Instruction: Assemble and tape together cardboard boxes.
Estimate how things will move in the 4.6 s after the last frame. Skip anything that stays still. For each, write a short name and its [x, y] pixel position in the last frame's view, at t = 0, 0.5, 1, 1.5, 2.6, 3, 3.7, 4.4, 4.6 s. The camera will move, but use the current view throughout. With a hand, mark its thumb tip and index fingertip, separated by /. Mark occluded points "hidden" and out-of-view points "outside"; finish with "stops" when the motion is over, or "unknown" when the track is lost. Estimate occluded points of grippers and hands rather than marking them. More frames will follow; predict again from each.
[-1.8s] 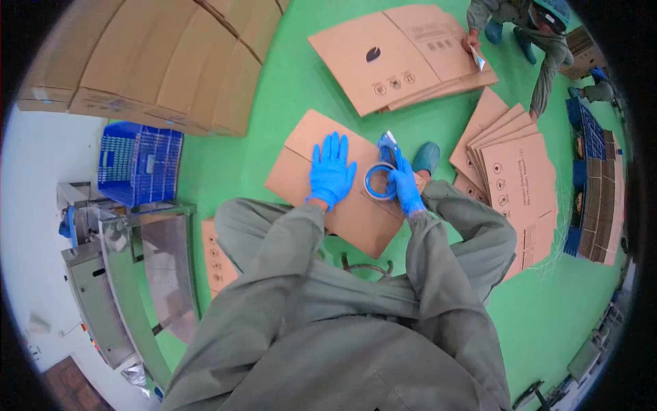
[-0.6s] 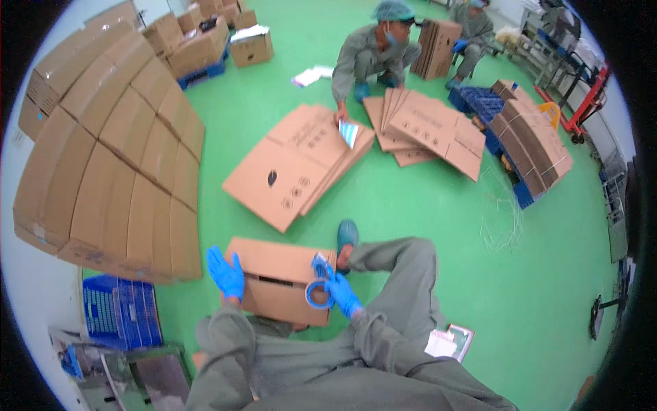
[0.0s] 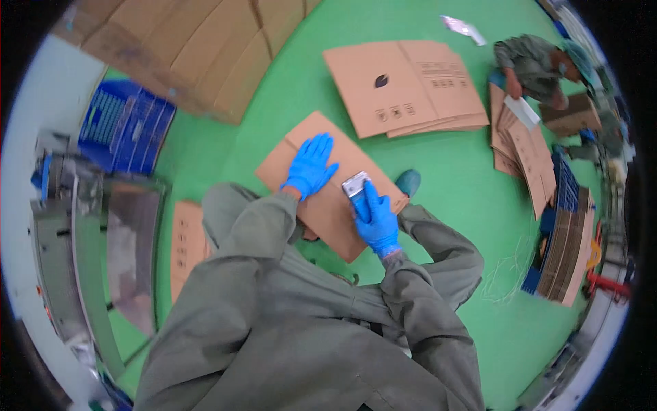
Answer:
blue tape dispenser: [358, 195] [348, 202] [341, 197] [300, 164] [379, 238] [367, 233] [361, 233] [356, 234] [347, 232]
brown cardboard box: [331, 187] [323, 189] [319, 190] [331, 192] [330, 181] [320, 179] [316, 178] hidden hidden
left hand: [332, 163]/[328, 139] [332, 151]/[327, 147] [346, 159]/[331, 167] [290, 133]/[283, 140] [296, 117]/[282, 132] [283, 113]/[268, 129] [290, 146]/[288, 133] unknown
right hand: [358, 217]/[365, 182] [352, 219]/[355, 184] [350, 217]/[345, 178] [314, 181]/[301, 147] [389, 255]/[379, 225] [371, 245]/[368, 221] [345, 258]/[350, 254] [358, 244]/[358, 228] [348, 247]/[348, 225]

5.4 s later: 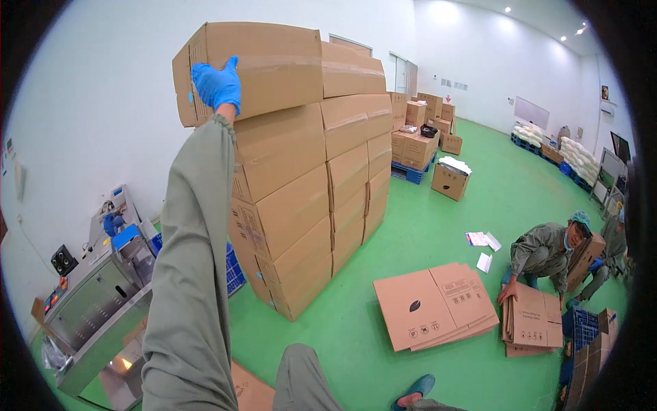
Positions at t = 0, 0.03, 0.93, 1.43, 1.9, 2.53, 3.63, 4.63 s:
blue tape dispenser: hidden hidden [370, 399] outside outside outside [452, 380] outside
brown cardboard box: [250, 390] [250, 390] [236, 394] [228, 396] [224, 409] [215, 402] [321, 362] [358, 389]
left hand: [234, 57]/[206, 65] [235, 57]/[207, 65] [236, 239]/[226, 220] [233, 397]/[234, 395] outside outside [265, 344]/[284, 337] [355, 361]/[344, 349]
right hand: [384, 402]/[382, 397] [384, 402]/[382, 397] [370, 410]/[375, 395] outside outside outside [452, 384]/[477, 371] outside/[392, 407]

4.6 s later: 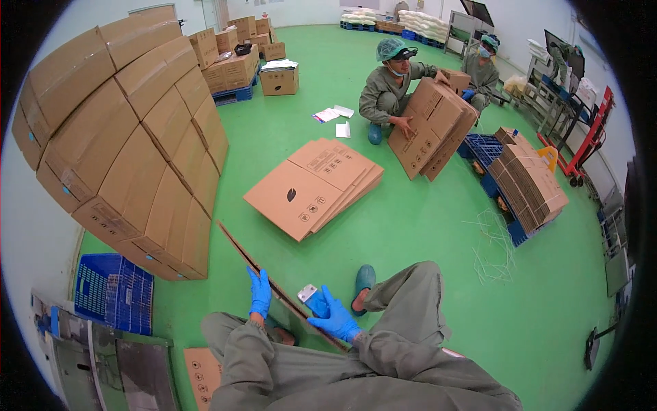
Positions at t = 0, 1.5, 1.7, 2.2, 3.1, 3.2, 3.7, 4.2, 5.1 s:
blue tape dispenser: [315, 301] [286, 280] [285, 278] [322, 210] [309, 274] [314, 270] [311, 278] [301, 290] [260, 281]
left hand: [264, 270]/[251, 267] [273, 305]/[224, 289] [273, 298]/[231, 273] [305, 313]/[265, 289] [275, 310]/[267, 286] [279, 300]/[272, 277] [296, 277]/[284, 258] [283, 262]/[277, 258] [228, 252]/[227, 265]
right hand: [309, 322]/[326, 287] [291, 294]/[297, 273] [283, 291]/[294, 274] [323, 221]/[331, 213] [318, 275]/[317, 263] [320, 273]/[317, 265] [316, 290]/[320, 264] [312, 301]/[301, 278] [275, 288]/[258, 269]

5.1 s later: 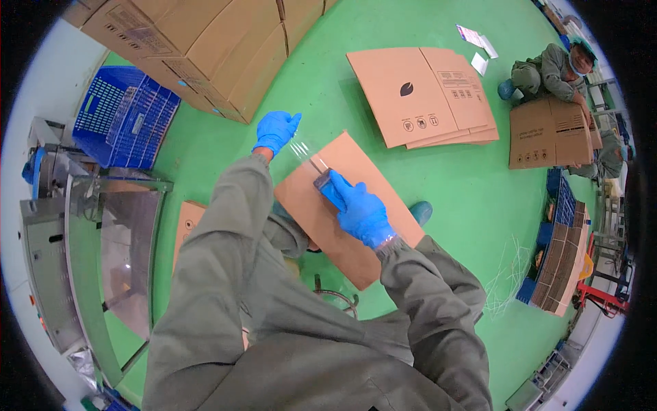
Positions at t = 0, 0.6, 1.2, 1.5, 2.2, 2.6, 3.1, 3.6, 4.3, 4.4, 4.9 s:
blue tape dispenser: [332, 189] [325, 187] [394, 269] [390, 254] [376, 266] [367, 260] [367, 257] [385, 284] [384, 283] [383, 279] [386, 277]
brown cardboard box: [349, 209] [347, 212] [346, 208] [338, 192] [340, 193] [371, 132] [307, 47] [275, 143] [255, 173] [249, 179] [229, 155]
left hand: [301, 117]/[289, 131] [306, 147]/[295, 153] [328, 146]/[306, 158] [319, 122]/[298, 137] [332, 163]/[329, 150] [381, 181]/[388, 110] [256, 199]/[164, 156] [304, 204]/[285, 162] [295, 212]/[259, 210] [294, 216]/[258, 220] [258, 196]/[224, 188]
right hand: [347, 209]/[339, 172] [329, 203]/[325, 178] [398, 284]/[393, 259] [394, 267]/[395, 245] [371, 264]/[374, 264] [365, 266]/[368, 256] [365, 269]/[369, 251] [376, 283]/[380, 259] [373, 277]/[375, 265] [375, 282]/[377, 258] [378, 278]/[381, 257]

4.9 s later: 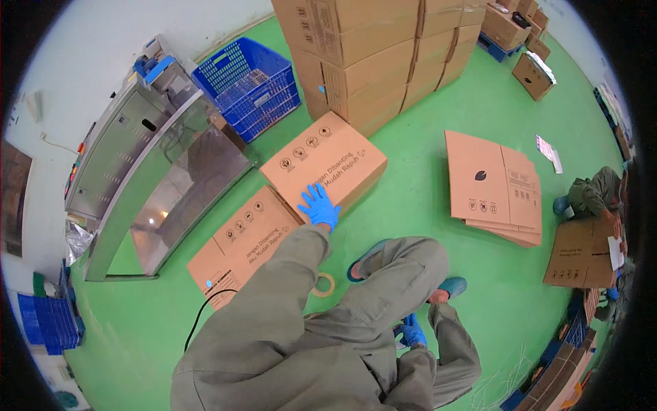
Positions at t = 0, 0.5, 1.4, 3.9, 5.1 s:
blue tape dispenser: [403, 331] [408, 333] hidden [395, 329] [425, 297]
brown cardboard box: [324, 167] [301, 142] [303, 146] [300, 136] [300, 136]
brown cardboard box: [242, 247] [242, 247] [242, 247] [255, 247] [469, 274]
left hand: [339, 207]/[316, 185] [311, 175]/[290, 156] [280, 170]/[269, 171] [276, 266]/[266, 256] [358, 168]/[405, 147]
right hand: [396, 329]/[406, 312] [399, 322]/[401, 318] [397, 341]/[397, 331] [390, 334]/[402, 319] [420, 304]/[437, 294]

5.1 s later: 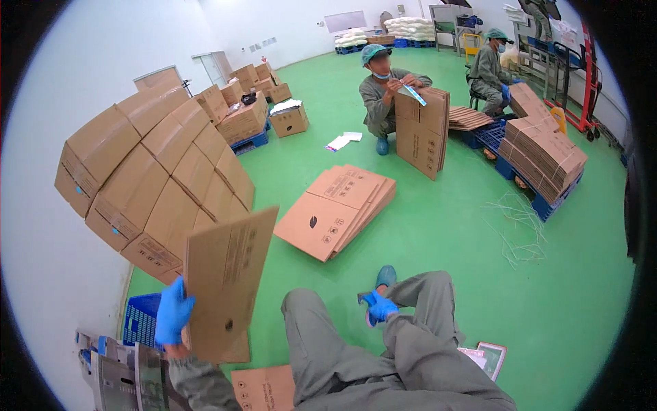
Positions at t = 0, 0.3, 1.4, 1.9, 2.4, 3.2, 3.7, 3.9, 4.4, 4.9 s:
blue tape dispenser: [368, 306] [391, 267] [339, 299] [344, 244] [324, 292] [332, 264] [348, 289] [348, 289] [342, 304] [335, 304]
brown cardboard box: [226, 283] [286, 253] [293, 303] [314, 295] [315, 295] [321, 309] [315, 312] [312, 309] stops
left hand: [188, 301]/[192, 280] [255, 256]/[271, 248] [285, 277]/[271, 281] [326, 340]/[321, 331] [334, 339]/[303, 333] [340, 329]/[303, 313] [321, 315]/[309, 317] [310, 316]/[298, 302] [328, 294]/[314, 280] [326, 278]/[324, 292]
right hand: [370, 313]/[372, 295] [393, 270]/[405, 252] [340, 315]/[351, 285] [355, 261]/[356, 231] [332, 304]/[334, 286] [331, 272]/[337, 256] [352, 291]/[353, 276] [354, 290]/[351, 284] [350, 312]/[344, 289] [346, 314]/[332, 292]

